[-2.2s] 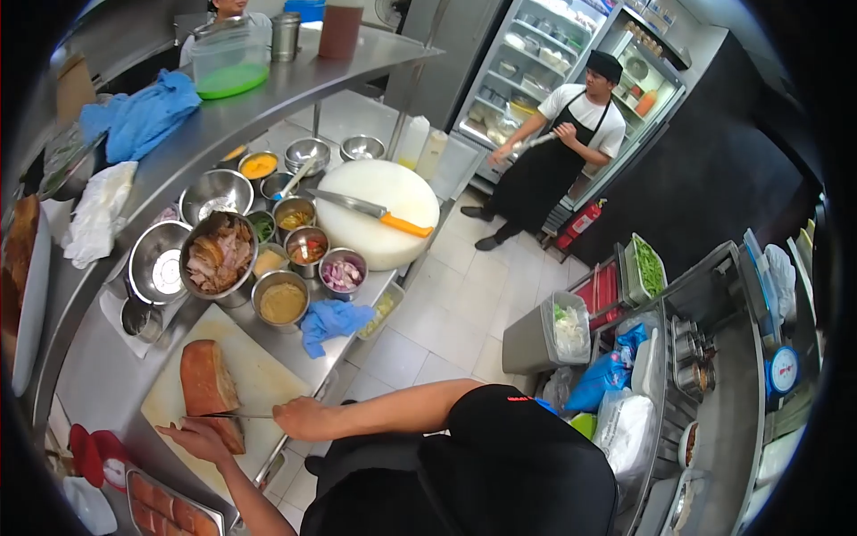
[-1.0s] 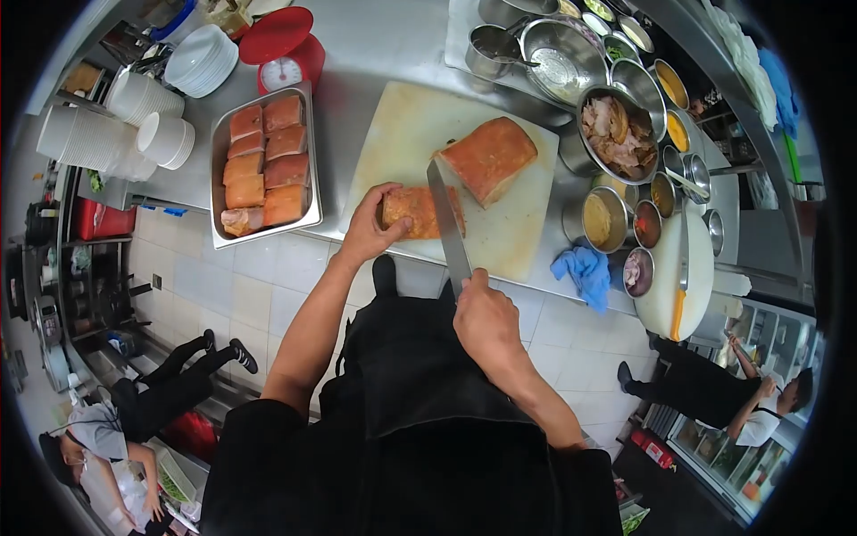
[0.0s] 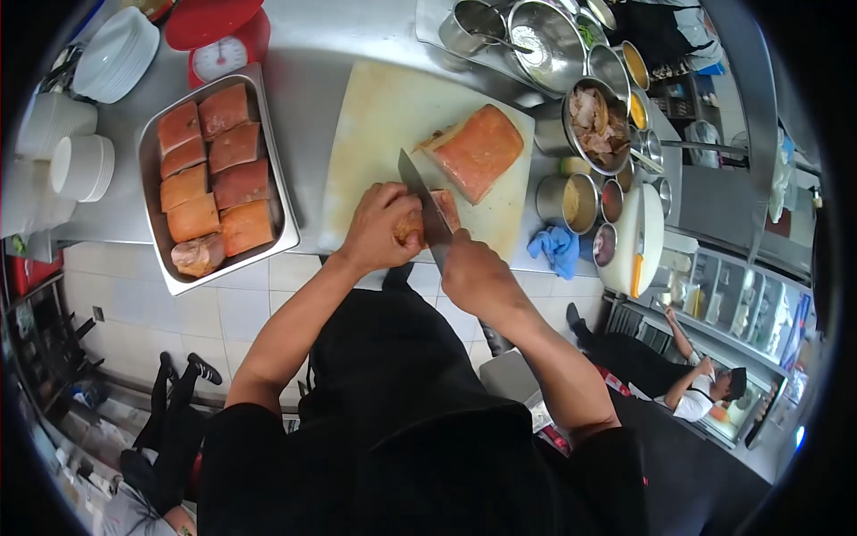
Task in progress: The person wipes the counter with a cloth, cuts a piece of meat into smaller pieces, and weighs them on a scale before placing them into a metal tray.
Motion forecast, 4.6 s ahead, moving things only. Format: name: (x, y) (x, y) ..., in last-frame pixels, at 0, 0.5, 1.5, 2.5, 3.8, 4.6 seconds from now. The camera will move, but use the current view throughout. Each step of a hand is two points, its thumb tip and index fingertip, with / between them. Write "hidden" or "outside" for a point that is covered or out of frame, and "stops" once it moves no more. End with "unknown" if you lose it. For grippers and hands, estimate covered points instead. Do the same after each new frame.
large chef's knife: (431, 214) (459, 229) (509, 256) (494, 273) (423, 211) (407, 201)
thick pork belly chunk: (410, 225) (390, 222) (387, 106) stops
square pork belly chunk: (446, 210) (446, 210) (446, 210) (396, 216) (408, 220) (403, 218)
left hand: (410, 229)/(415, 201) (412, 242)/(409, 202) (433, 139)/(406, 93) (379, 206)/(380, 183) (401, 223)/(407, 201) (399, 222)/(406, 196)
right hand: (452, 258)/(460, 248) (417, 245)/(413, 219) (508, 304)/(514, 295) (501, 309)/(503, 306) (443, 250)/(449, 245) (424, 252)/(424, 245)

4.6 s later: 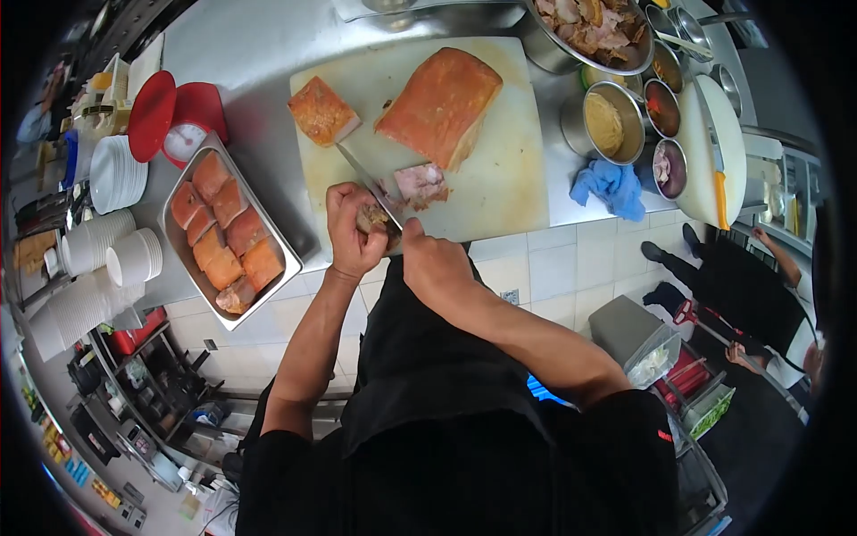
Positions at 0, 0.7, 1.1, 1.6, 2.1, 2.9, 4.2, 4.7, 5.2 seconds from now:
large chef's knife: (380, 196) (399, 191) (392, 194) (389, 195) (389, 194) (399, 212) (369, 225) (348, 210) (357, 215)
square pork belly chunk: (374, 218) (256, 225) (129, 122) (143, 122) (145, 123) (338, 246) (348, 234) stops
left hand: (374, 223)/(368, 196) (253, 226)/(246, 173) (134, 91)/(137, 97) (156, 89)/(150, 101) (154, 92)/(140, 98) (335, 232)/(322, 186) (356, 226)/(344, 200) stops
right hand: (416, 244)/(416, 235) (434, 222)/(439, 205) (423, 229)/(435, 210) (420, 231)/(436, 202) (419, 230)/(434, 202) (430, 241)/(437, 222) (423, 276)/(423, 263) (395, 257)/(393, 236) (399, 259)/(401, 248)

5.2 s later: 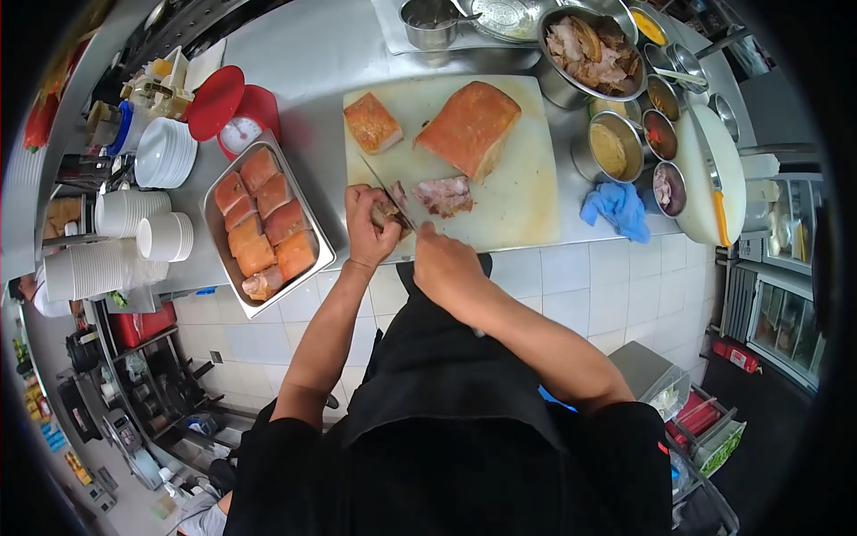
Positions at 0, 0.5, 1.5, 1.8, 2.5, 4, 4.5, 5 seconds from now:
large chef's knife: (395, 205) (398, 206) (444, 241) (418, 203) (418, 222) (426, 223) (434, 234) (425, 245)
square pork belly chunk: (384, 213) (384, 212) (384, 228) (390, 222) (205, 123) (216, 100) (388, 233) (393, 232)
left hand: (389, 215)/(383, 197) (387, 217)/(383, 197) (389, 246)/(386, 207) (401, 236)/(383, 201) (210, 127)/(193, 104) (215, 111)/(199, 96) (380, 226)/(388, 197) (382, 229)/(387, 200)
right hand: (428, 247)/(430, 239) (424, 247)/(427, 238) (465, 275)/(475, 264) (444, 254)/(450, 246) (443, 265)/(450, 254) (439, 264)/(453, 253) (456, 272)/(465, 259) (459, 295)/(461, 284)

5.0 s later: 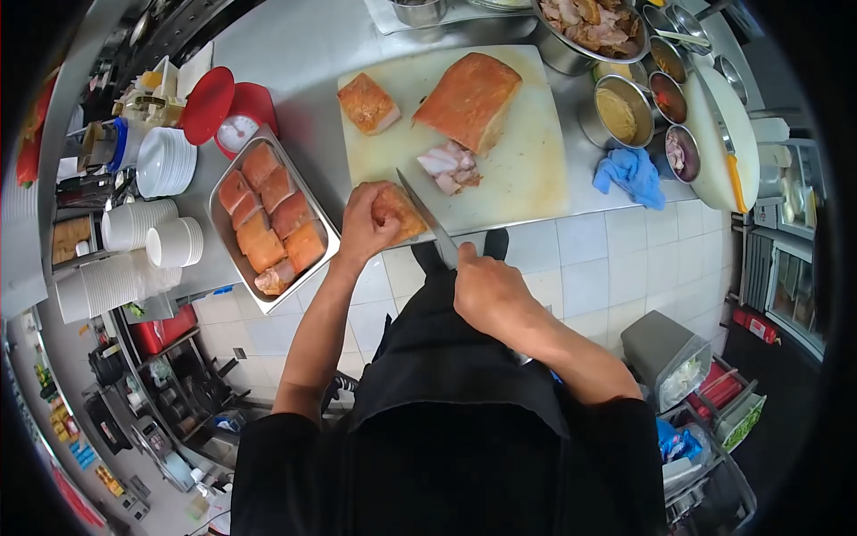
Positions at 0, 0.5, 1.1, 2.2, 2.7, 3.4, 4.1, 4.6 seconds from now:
large chef's knife: (433, 225) (419, 198) (426, 202) (431, 211) (468, 206) (483, 256) (607, 215) (544, 182)
square pork belly chunk: (400, 214) (397, 216) (320, 240) (224, 169) (252, 171) stops
pile of pork trimmings: (450, 167) (450, 167) (450, 167) (450, 167) (450, 167) (456, 184) (593, 17) (593, 17)
left hand: (388, 212)/(391, 182) (389, 211)/(374, 175) (286, 251)/(313, 194) (236, 181)/(207, 153) (346, 182)/(323, 153) (486, 195)/(475, 171) (575, 73)/(569, 47) (361, 153)/(338, 141)
right hand: (471, 275)/(473, 263) (457, 239)/(460, 225) (463, 244)/(467, 228) (457, 238)/(469, 227) (488, 242)/(494, 235) (491, 265)/(489, 268) (611, 248)/(604, 247) (558, 215)/(562, 204)

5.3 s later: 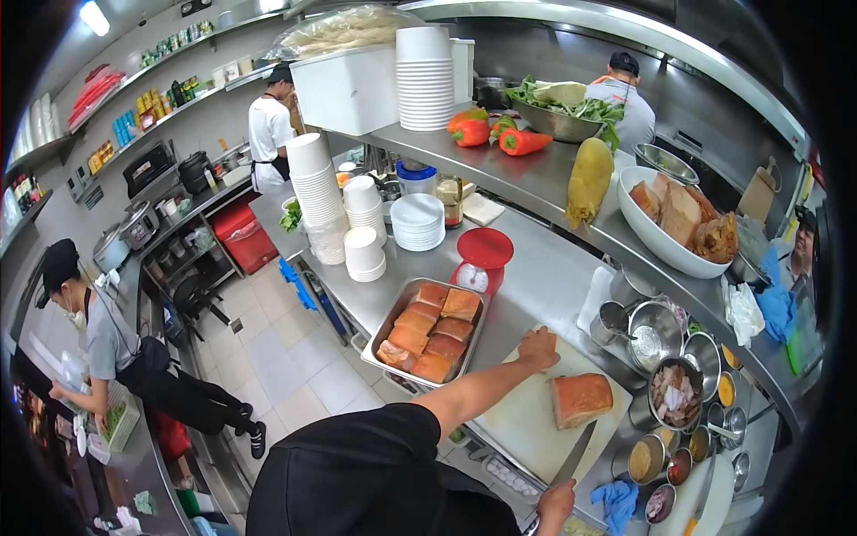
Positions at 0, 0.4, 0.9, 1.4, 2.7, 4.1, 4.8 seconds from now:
large chef's knife: (570, 464) (572, 470) (524, 437) (526, 440) (522, 393) (526, 432) (525, 434)
thick pork belly chunk: (540, 340) (512, 350) (505, 372) (516, 403) (516, 401) (487, 247) (487, 247)
left hand: (556, 354)/(542, 333) (500, 334)/(524, 335) (501, 365)/(519, 338) (502, 422)/(520, 407) (513, 407)/(522, 392) (491, 252)/(490, 224) (493, 251)/(487, 224)
right hand: (557, 486)/(568, 481) (562, 486)/(567, 483) (521, 459)/(529, 459) (524, 462)/(525, 464) (516, 427)/(522, 425) (516, 458)/(523, 462) (515, 458)/(524, 460)

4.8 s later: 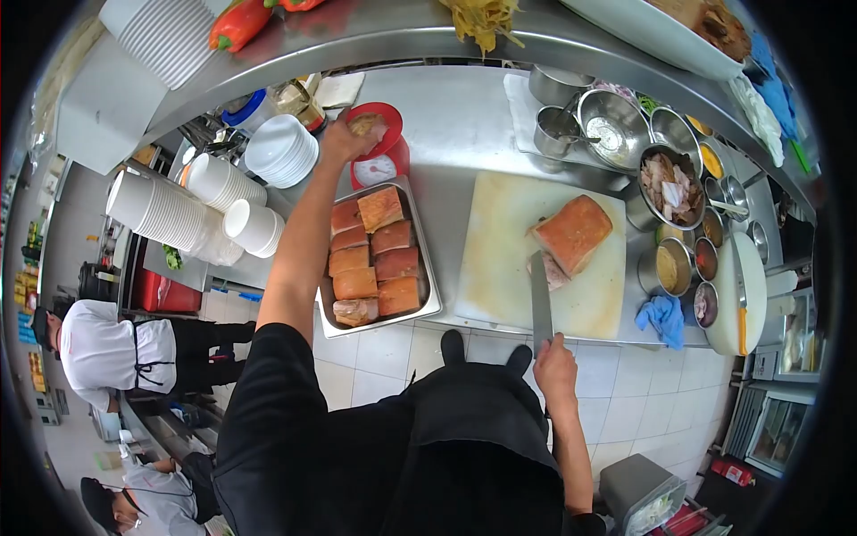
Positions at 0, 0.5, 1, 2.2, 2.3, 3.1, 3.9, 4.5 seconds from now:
large chef's knife: (541, 308) (544, 307) (545, 312) (528, 305) (529, 303) (529, 294) (585, 307) (613, 325)
thick pork belly chunk: (366, 130) (508, 266) (530, 301) (513, 299) (504, 296) (359, 223) (378, 228) (378, 228)
left hand: (376, 128)/(350, 103) (490, 275)/(501, 243) (515, 300)/(523, 278) (501, 312)/(510, 264) (496, 311)/(498, 258) (383, 225)/(363, 192) (572, 275)/(577, 272) (554, 281)/(549, 261)
right hand: (546, 341)/(556, 336) (552, 339)/(559, 332) (555, 355)/(559, 345) (541, 327)/(547, 325) (540, 326)/(546, 325) (545, 334)/(551, 330) (594, 340)/(590, 344) (616, 346)/(614, 347)

